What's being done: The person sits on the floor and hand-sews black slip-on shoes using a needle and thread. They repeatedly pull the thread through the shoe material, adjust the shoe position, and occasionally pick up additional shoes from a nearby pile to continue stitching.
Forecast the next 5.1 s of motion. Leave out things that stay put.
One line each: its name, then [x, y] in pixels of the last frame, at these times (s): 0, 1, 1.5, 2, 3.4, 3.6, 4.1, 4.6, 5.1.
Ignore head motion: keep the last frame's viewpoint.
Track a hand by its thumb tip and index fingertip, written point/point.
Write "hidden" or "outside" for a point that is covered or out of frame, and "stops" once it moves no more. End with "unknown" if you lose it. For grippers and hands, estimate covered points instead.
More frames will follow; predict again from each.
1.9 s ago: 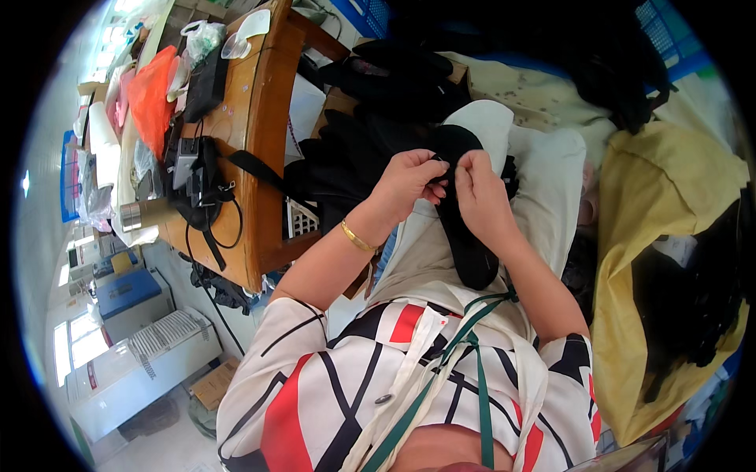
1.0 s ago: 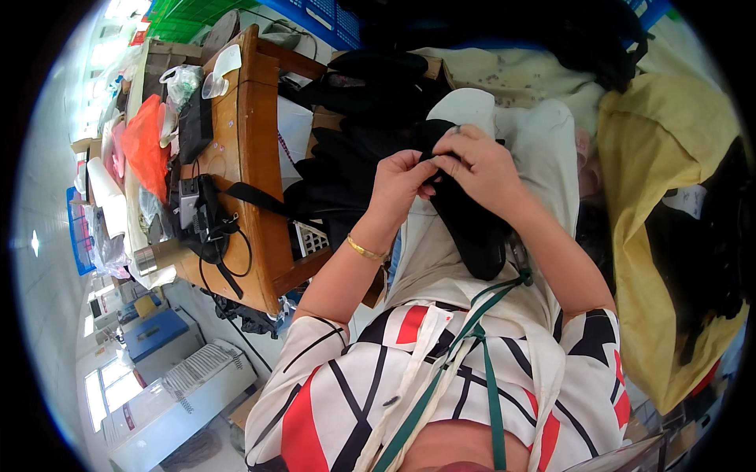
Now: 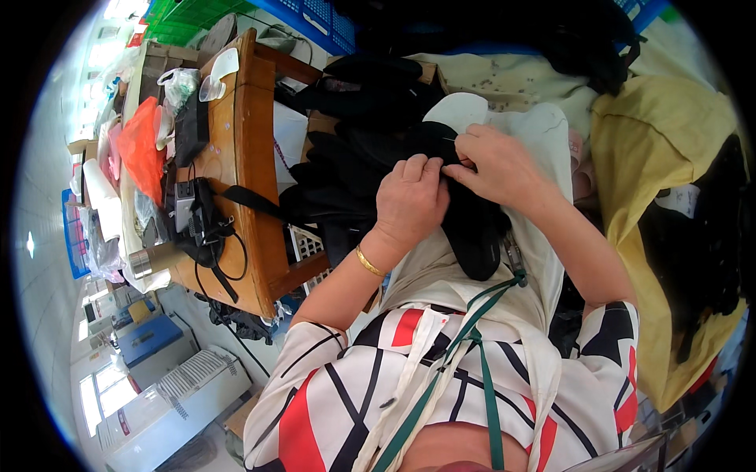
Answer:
black slip-on shoe: [464, 206] [474, 289] stops
sewing needle with black thread: [450, 140] [538, 220] [490, 227] [483, 230] [491, 229] [491, 229] [497, 225] [513, 234] [492, 284]
left hand: [438, 180]/[439, 158] [477, 225]/[489, 214] [480, 241]/[471, 236] [474, 230]/[470, 227] [475, 231]/[475, 230] [478, 237]/[473, 235] [485, 235]/[478, 213] [498, 231]/[499, 206] [484, 291]/[485, 288]
right hand: [459, 165]/[471, 159] [534, 223]/[531, 218] [505, 231]/[505, 230] [503, 231]/[502, 230] [507, 223]/[506, 222] [508, 224]/[507, 222] [515, 233]/[514, 232] [522, 232]/[520, 232] [510, 259]/[530, 255]

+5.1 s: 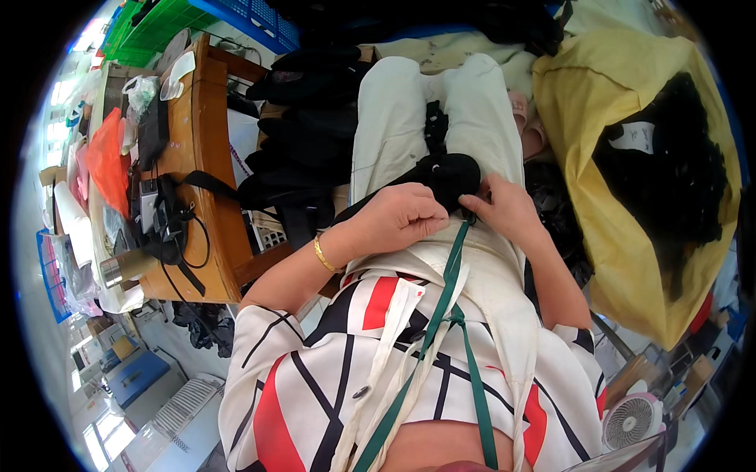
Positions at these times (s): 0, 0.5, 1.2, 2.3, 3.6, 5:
black slip-on shoe: [416, 181] [416, 181] [416, 181] [408, 164] [395, 172] hidden
metal thread snips: [471, 209] [503, 202] [460, 189] [452, 201] stops
left hand: [441, 226]/[442, 223] [444, 233]/[444, 230] [444, 232]/[444, 229] [423, 202]/[426, 192] [431, 200]/[410, 194] [384, 187]/[381, 189]
right hand: [465, 200]/[485, 196] [497, 211]/[501, 192] [456, 194]/[467, 189] [486, 166]/[490, 168] [436, 173]/[443, 170] [654, 133]/[637, 117]

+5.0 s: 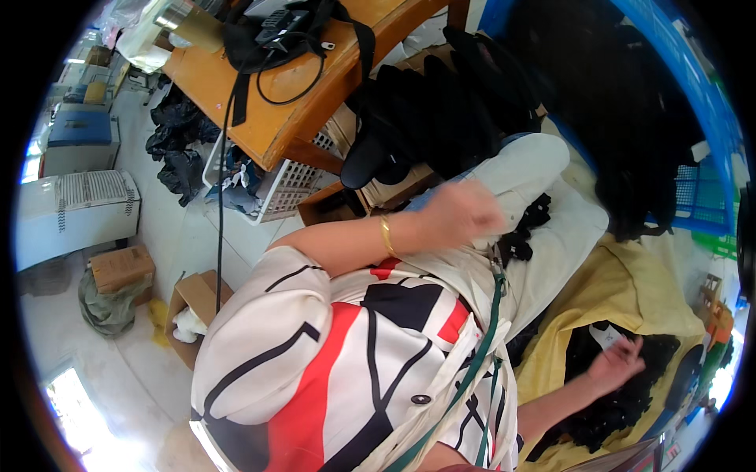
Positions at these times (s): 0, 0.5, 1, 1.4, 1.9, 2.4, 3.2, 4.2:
sewing needle with black thread: hidden [471, 181] [491, 160] [523, 194] [529, 203] [530, 230] [529, 232] [503, 215]
left hand: [493, 224]/[489, 223] [465, 182]/[465, 175] [491, 150]/[483, 156] [533, 144]/[537, 155] [519, 191]/[518, 195] [528, 178]/[528, 187] [522, 243]/[519, 246] [496, 184]/[493, 193]
right hand: [636, 355]/[635, 336] [553, 255]/[546, 251] [510, 220]/[504, 212] [512, 208]/[501, 199] [532, 226]/[522, 225] [556, 236]/[549, 221] [540, 244]/[533, 234] [536, 238]/[528, 242]

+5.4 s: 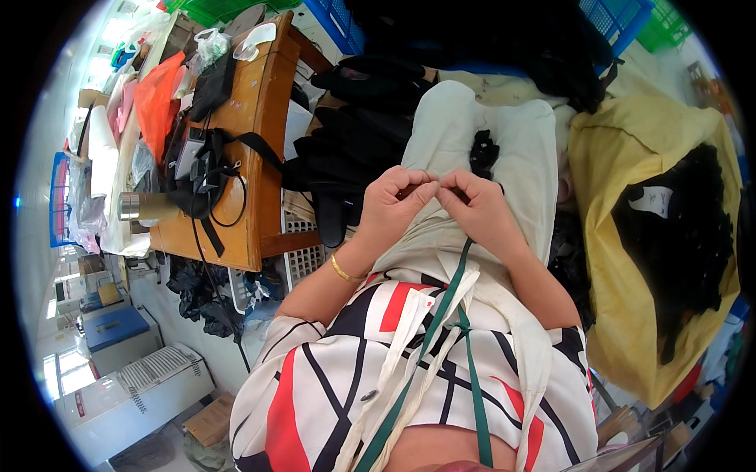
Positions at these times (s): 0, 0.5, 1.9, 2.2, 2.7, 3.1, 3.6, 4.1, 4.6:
sewing needle with black thread: [437, 183] [422, 171] [440, 182] [444, 186] [448, 184] [381, 163] [290, 181] [351, 174] [314, 228]
left hand: [431, 190]/[430, 183] [424, 171]/[427, 176] [429, 177]/[436, 181] [440, 183]/[441, 192] [439, 180]/[442, 185] [383, 159]/[388, 164] [299, 183]/[301, 185] [349, 180]/[354, 181] [325, 230]/[327, 233]
right hand: [441, 192]/[444, 191] [444, 198]/[446, 192] [447, 195]/[447, 197] [449, 197]/[451, 199] [454, 191]/[454, 195] [422, 236]/[424, 233] [383, 189]/[384, 185] [357, 190]/[365, 195] [380, 152]/[382, 157]

